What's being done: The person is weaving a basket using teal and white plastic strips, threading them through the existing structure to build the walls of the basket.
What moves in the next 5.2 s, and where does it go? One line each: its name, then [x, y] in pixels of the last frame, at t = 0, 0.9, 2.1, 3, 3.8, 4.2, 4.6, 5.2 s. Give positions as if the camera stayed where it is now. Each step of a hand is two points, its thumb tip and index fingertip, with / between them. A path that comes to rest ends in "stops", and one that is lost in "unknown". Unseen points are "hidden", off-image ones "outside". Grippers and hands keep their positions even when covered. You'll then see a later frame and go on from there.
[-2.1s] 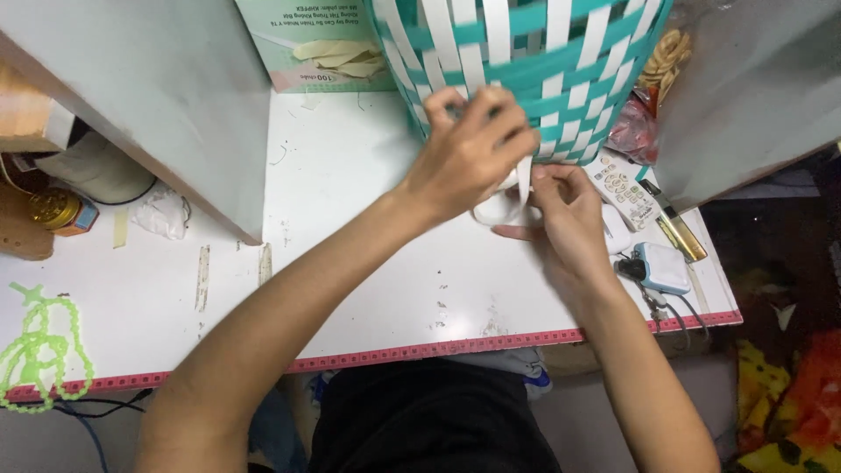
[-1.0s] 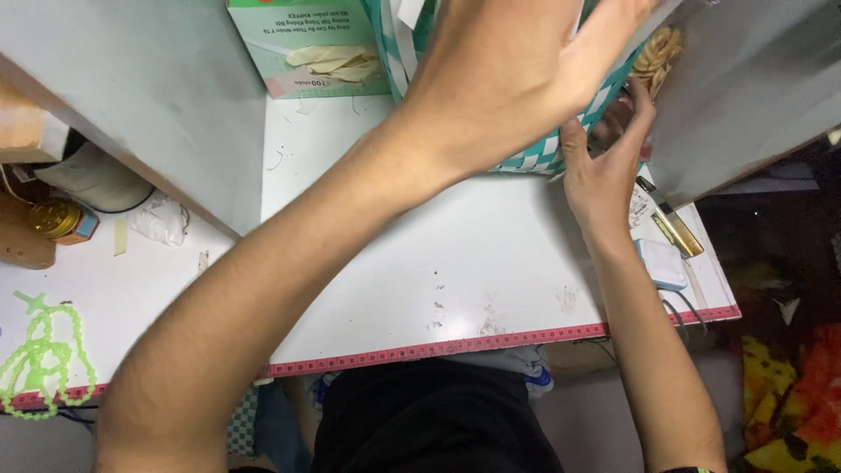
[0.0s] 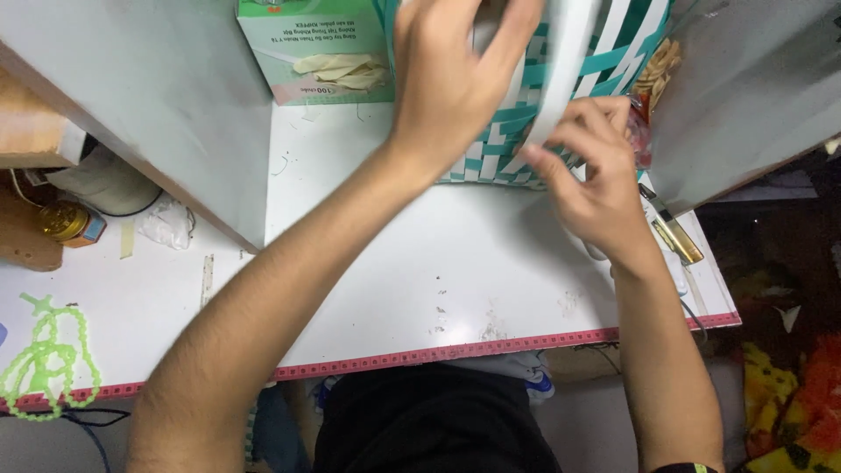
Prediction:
teal and white woven basket: [528, 81] [516, 83] [511, 81] [516, 81] [521, 78] [525, 75] [525, 77] [518, 76]
white plastic weaving strip: [562, 68] [562, 77] [561, 75] [557, 78] [519, 196] [515, 196] [509, 210] [496, 216]
right hand: [522, 148]/[530, 160] [539, 110]/[545, 117] [536, 116]/[543, 125] [534, 120]/[527, 118] [525, 212]/[523, 214] [523, 194]/[523, 202] [517, 188]/[518, 201] [521, 170]/[518, 170]

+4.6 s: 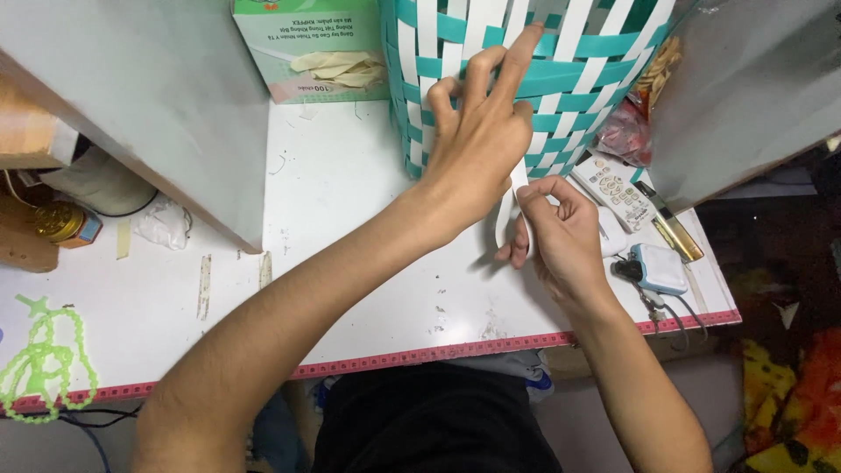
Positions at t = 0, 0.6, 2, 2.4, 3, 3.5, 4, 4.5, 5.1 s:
teal and white woven basket: [526, 76] [518, 75] [512, 79] [518, 82] [507, 89] [515, 95] [510, 88] [510, 82] [500, 72]
white plastic weaving strip: [510, 210] [497, 216] [505, 233] [518, 198] [537, 164] [562, 118] [526, 187] [505, 205] [487, 173]
left hand: [466, 155]/[497, 156] [494, 161]/[492, 168] [517, 128]/[520, 152] [560, 92]/[561, 104] unknown
right hand: [518, 188]/[519, 201] [522, 171]/[518, 170] [527, 151]/[521, 168] [555, 133]/[592, 113] [539, 137]/[588, 91] [553, 178]/[557, 139] [529, 218]/[531, 223] [519, 189]/[512, 202] [499, 159]/[502, 142]

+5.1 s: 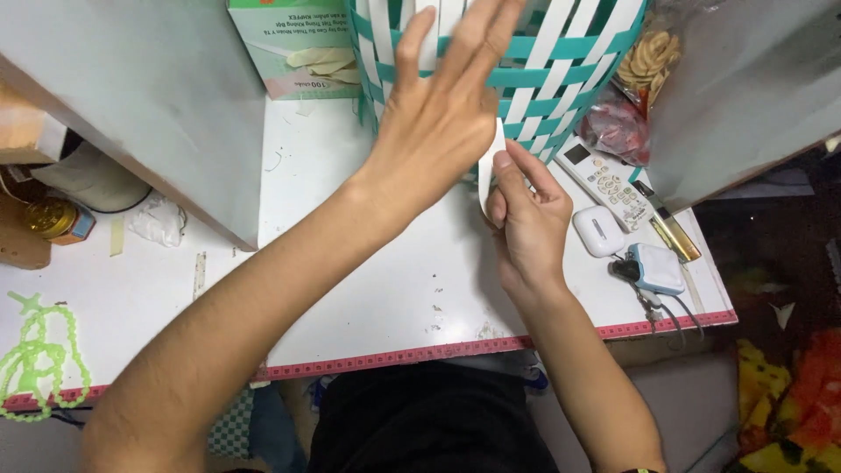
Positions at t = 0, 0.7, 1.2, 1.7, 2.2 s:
teal and white woven basket: [502, 68] [500, 72] [520, 73] [519, 83] [518, 75]
white plastic weaving strip: [488, 171] [478, 184] [498, 167] [521, 148] [548, 126]
left hand: [452, 92]/[460, 111] [463, 136]/[472, 130] unknown
right hand: [500, 156]/[503, 139] [495, 137]/[497, 148] [523, 137]/[531, 156] [546, 117]/[558, 92] [543, 164]/[534, 186]

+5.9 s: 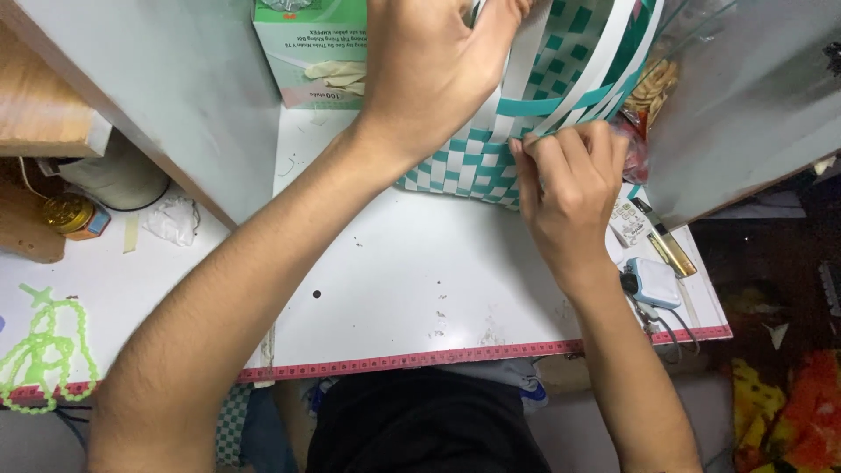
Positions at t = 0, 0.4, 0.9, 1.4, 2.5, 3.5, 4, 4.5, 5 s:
right hand: [518, 134]/[536, 160] [520, 131]/[519, 140] [511, 117]/[519, 111] [523, 100]/[528, 119] [555, 138]/[542, 126] [508, 179]/[629, 100] [536, 159]/[633, 86] [521, 188]/[628, 87] [521, 188]/[629, 94]

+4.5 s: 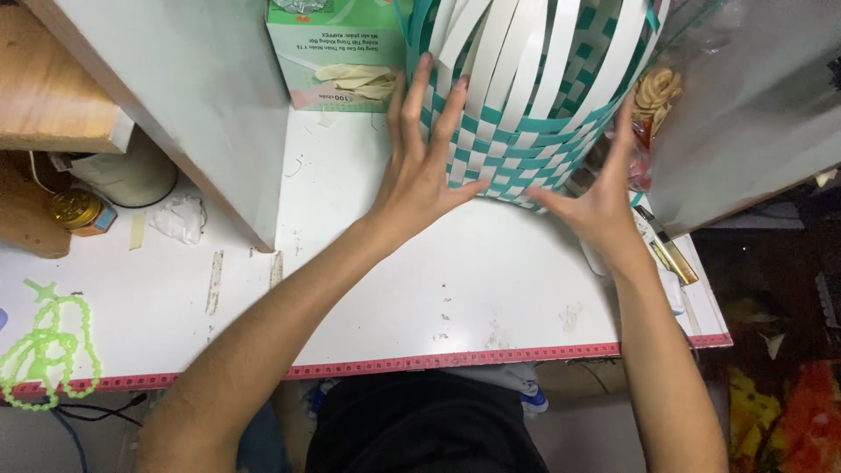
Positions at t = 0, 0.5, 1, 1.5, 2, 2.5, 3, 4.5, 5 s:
teal and white woven basket: [528, 97] [525, 99] [522, 98] [518, 101] [516, 99] [509, 100] [505, 102] [503, 95] [499, 92]
left hand: [493, 180]/[461, 87] [465, 174]/[503, 169] [452, 202]/[498, 174] [450, 199]/[498, 180] [460, 193]/[496, 186] [453, 196]/[498, 177] [459, 199]/[491, 190] [451, 185]/[490, 177] [449, 180]/[482, 174]
right hand: [524, 192]/[632, 95] [524, 192]/[632, 102] [524, 188]/[629, 102] [533, 194]/[624, 102] [540, 177]/[622, 101] [529, 185]/[618, 102] [521, 194]/[611, 109] [512, 179]/[604, 100] [526, 195]/[591, 111]

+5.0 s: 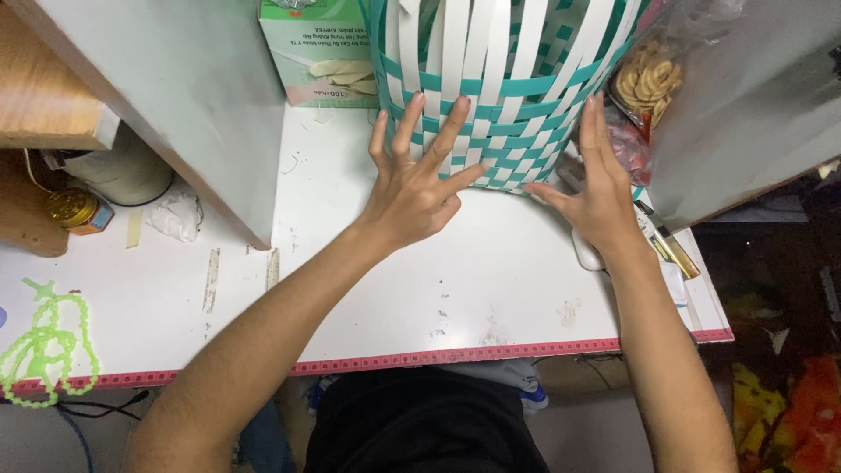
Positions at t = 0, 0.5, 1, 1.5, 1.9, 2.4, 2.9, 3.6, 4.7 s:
teal and white woven basket: [499, 85] [501, 81] [522, 82] [508, 77] [509, 83] [504, 91] [502, 90] [508, 95] [481, 77]
left hand: [449, 176]/[483, 169] [442, 181]/[481, 168] [448, 141]/[482, 126] [481, 157]/[405, 61] [487, 156]/[440, 68] [496, 144]/[490, 97] [513, 130]/[489, 99] [522, 85]/[491, 100] [516, 60]/[491, 78]
right hand: [528, 190]/[593, 104] [508, 169]/[530, 125] [563, 146]/[631, 81] [534, 144]/[651, 65] [544, 87]/[566, 80] [531, 80]/[524, 93] [517, 62]/[544, 97] [531, 115]/[638, 41] [479, 177]/[546, 94]

